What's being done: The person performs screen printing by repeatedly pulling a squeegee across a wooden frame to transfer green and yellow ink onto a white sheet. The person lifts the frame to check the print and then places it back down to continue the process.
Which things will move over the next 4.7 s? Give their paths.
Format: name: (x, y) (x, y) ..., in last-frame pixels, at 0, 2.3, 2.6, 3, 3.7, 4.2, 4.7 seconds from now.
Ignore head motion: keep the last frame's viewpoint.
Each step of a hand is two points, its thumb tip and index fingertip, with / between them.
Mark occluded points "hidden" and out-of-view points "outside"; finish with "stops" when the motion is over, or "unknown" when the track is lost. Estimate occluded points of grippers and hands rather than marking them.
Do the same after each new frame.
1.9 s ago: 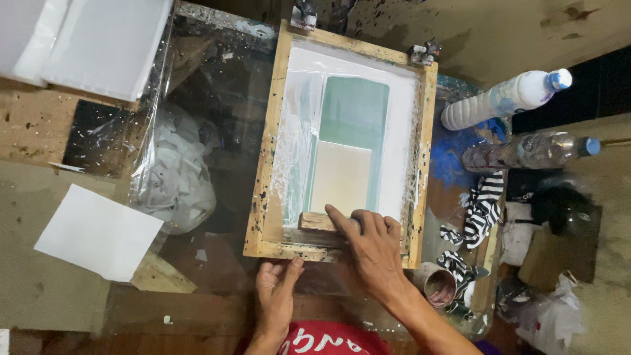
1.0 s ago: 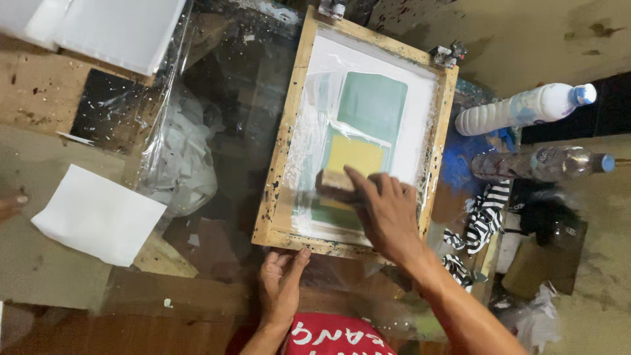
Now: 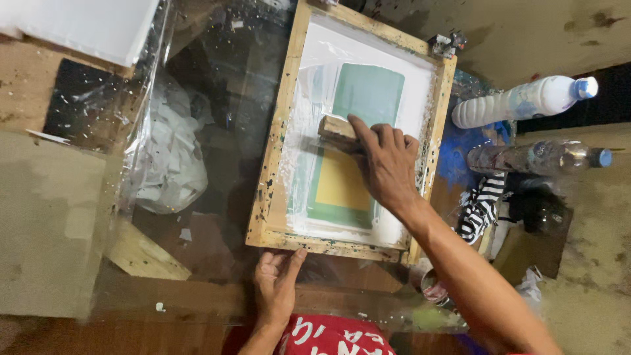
wooden squeegee: (357, 136) hidden outside (458, 229) (377, 29) (351, 217) (418, 54)
wooden screen printing frame: (353, 136) hidden (567, 117) (412, 139) (347, 147) (357, 140) (354, 142)
white printed sheet: hidden (354, 177) (259, 183) (98, 196) stops
left hand: (302, 257)/(298, 252) (311, 138)/(321, 114) (200, 140)/(204, 120) (250, 264)/(228, 235) (272, 238)/(280, 242) (306, 269)/(287, 269) (302, 266)/(288, 252)

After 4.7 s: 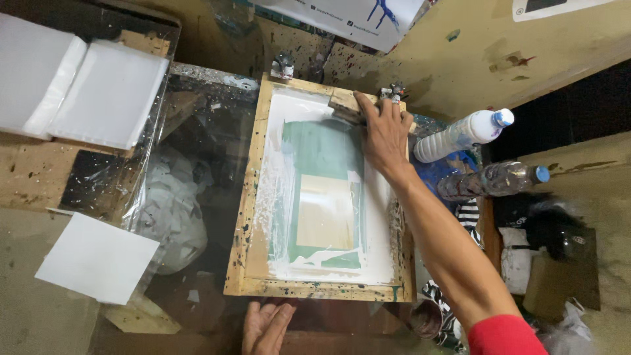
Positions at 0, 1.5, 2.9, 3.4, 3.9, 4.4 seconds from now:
wooden squeegee: (365, 110) (331, 180) (329, 197) (329, 223) (324, 243) (322, 221)
left hand: (287, 312)/(274, 300) (290, 313)/(272, 323) (284, 299)/(278, 306) stops
right hand: (365, 134)/(360, 99) (337, 201)/(327, 169) (333, 221)/(324, 187) (333, 244)/(324, 213) (342, 263)/(322, 228) (329, 245)/(319, 212)

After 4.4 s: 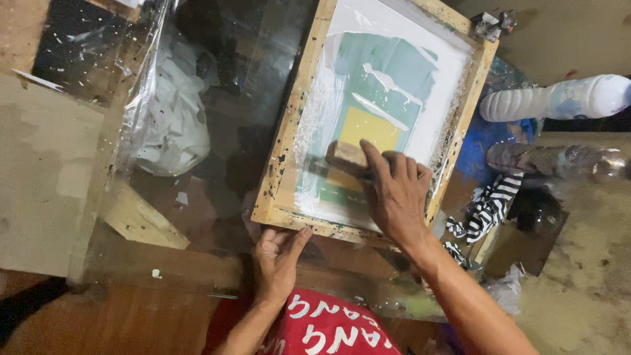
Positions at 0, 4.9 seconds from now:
wooden squeegee: (367, 162) (512, 237)
wooden screen printing frame: (377, 113) (444, 121)
left hand: (308, 237)/(301, 237) (322, 269)/(306, 216)
right hand: (367, 190)/(368, 151) (483, 268)/(551, 247)

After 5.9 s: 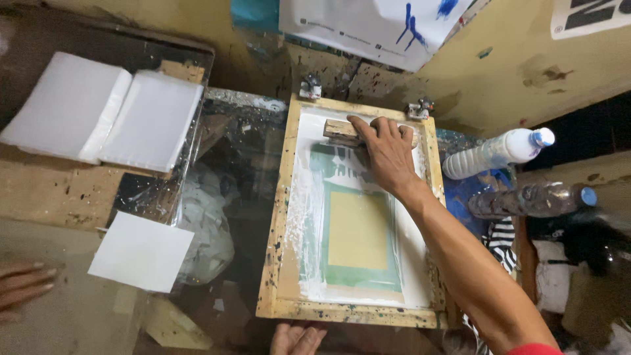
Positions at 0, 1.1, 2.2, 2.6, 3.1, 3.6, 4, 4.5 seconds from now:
wooden squeegee: (365, 134) (349, 264) (348, 253) (349, 259) (349, 197) (390, 246) (530, 157) (561, 143)
wooden screen printing frame: (357, 209) (352, 199) (353, 196) (352, 196) (355, 199) (360, 203) (419, 176) (437, 162)
left hand: (309, 332)/(300, 308) (309, 319)/(306, 318) (312, 319)/(310, 323) (312, 319)/(311, 316) (315, 321)/(312, 322) (326, 348)/(315, 331) (330, 211)/(330, 198) (335, 187)/(329, 187)
right hand: (371, 152)/(354, 124) (362, 288)/(343, 253) (353, 270)/(347, 240) (357, 280)/(344, 247) (351, 216)/(346, 186) (391, 268)/(395, 225) (508, 156)/(605, 151) (517, 123)/(614, 110)

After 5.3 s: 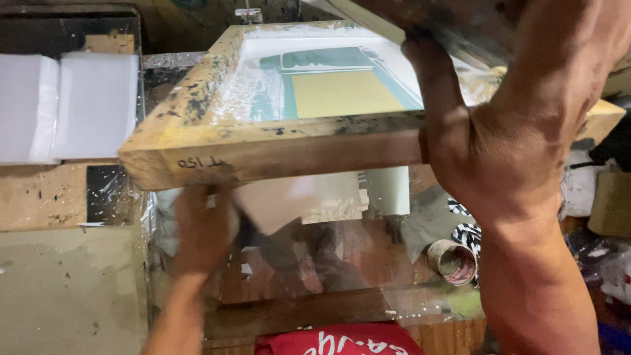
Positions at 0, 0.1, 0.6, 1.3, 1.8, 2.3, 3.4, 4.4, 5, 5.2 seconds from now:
wooden squeegee: (444, 28) (420, 36) (375, 206) (323, 149) (332, 147) (315, 133) (317, 145) (329, 209) (310, 118) (323, 159)
wooden screen printing frame: (340, 97) (339, 100) (310, 143) (327, 148) (326, 150) (323, 148) (323, 144) (322, 147) (321, 147) (303, 151)
white printed sheet: (281, 200) (221, 219) (78, 307) stops
left hand: (227, 187)/(230, 189) (155, 209)/(156, 198) (267, 301)/(239, 288) (315, 295)/(299, 297) (310, 283)/(303, 268) (308, 283)/(304, 275) (306, 270)/(306, 269) (307, 270)/(308, 271) (311, 272)/(303, 285) (317, 290)/(302, 293)
right hand: (411, 41)/outside (414, 69)/outside (384, 230)/(410, 194) (336, 169)/(316, 139) (338, 167)/(332, 130) (330, 150)/(308, 122) (325, 167)/(312, 136) (356, 230)/(323, 198) (326, 137)/(302, 107) (334, 184)/(321, 140)

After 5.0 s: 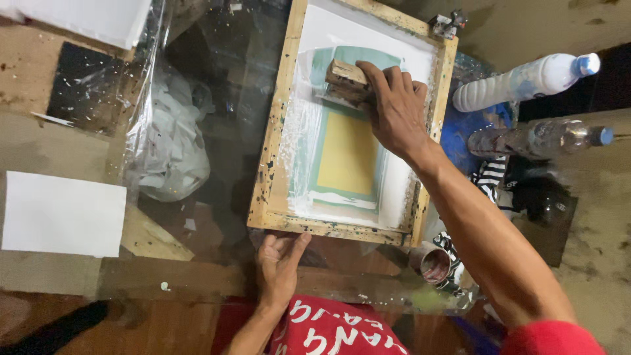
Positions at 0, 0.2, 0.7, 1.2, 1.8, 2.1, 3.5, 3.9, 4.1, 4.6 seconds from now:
wooden squeegee: (363, 84) (391, 129) hidden hidden outside hidden (388, 25) (360, 159) (351, 196) (340, 198)
wooden screen printing frame: (355, 118) (368, 114) (427, 25) (435, 16) (481, 43) (396, 74) (352, 135) (355, 127) (354, 121) (353, 121)
white printed sheet: hidden hidden (352, 152) (341, 155) (362, 155) (133, 151) hidden hidden hidden hidden
left hand: (307, 241)/(294, 252) (331, 260)/(310, 259) (335, 118)/(330, 107) (331, 108)/(325, 97) (328, 121)/(333, 102) (19, 132)/(27, 128) (304, 264)/(291, 255) (305, 260)/(287, 245) (304, 252)/(292, 253) (301, 238)/(296, 235)
right hand: (369, 110)/(361, 69) (389, 158)/(401, 109) outside outside outside (531, 153)/(523, 157) (387, 54)/(382, 14) (368, 170)/(358, 144) (358, 220)/(353, 185) (343, 223)/(339, 186)

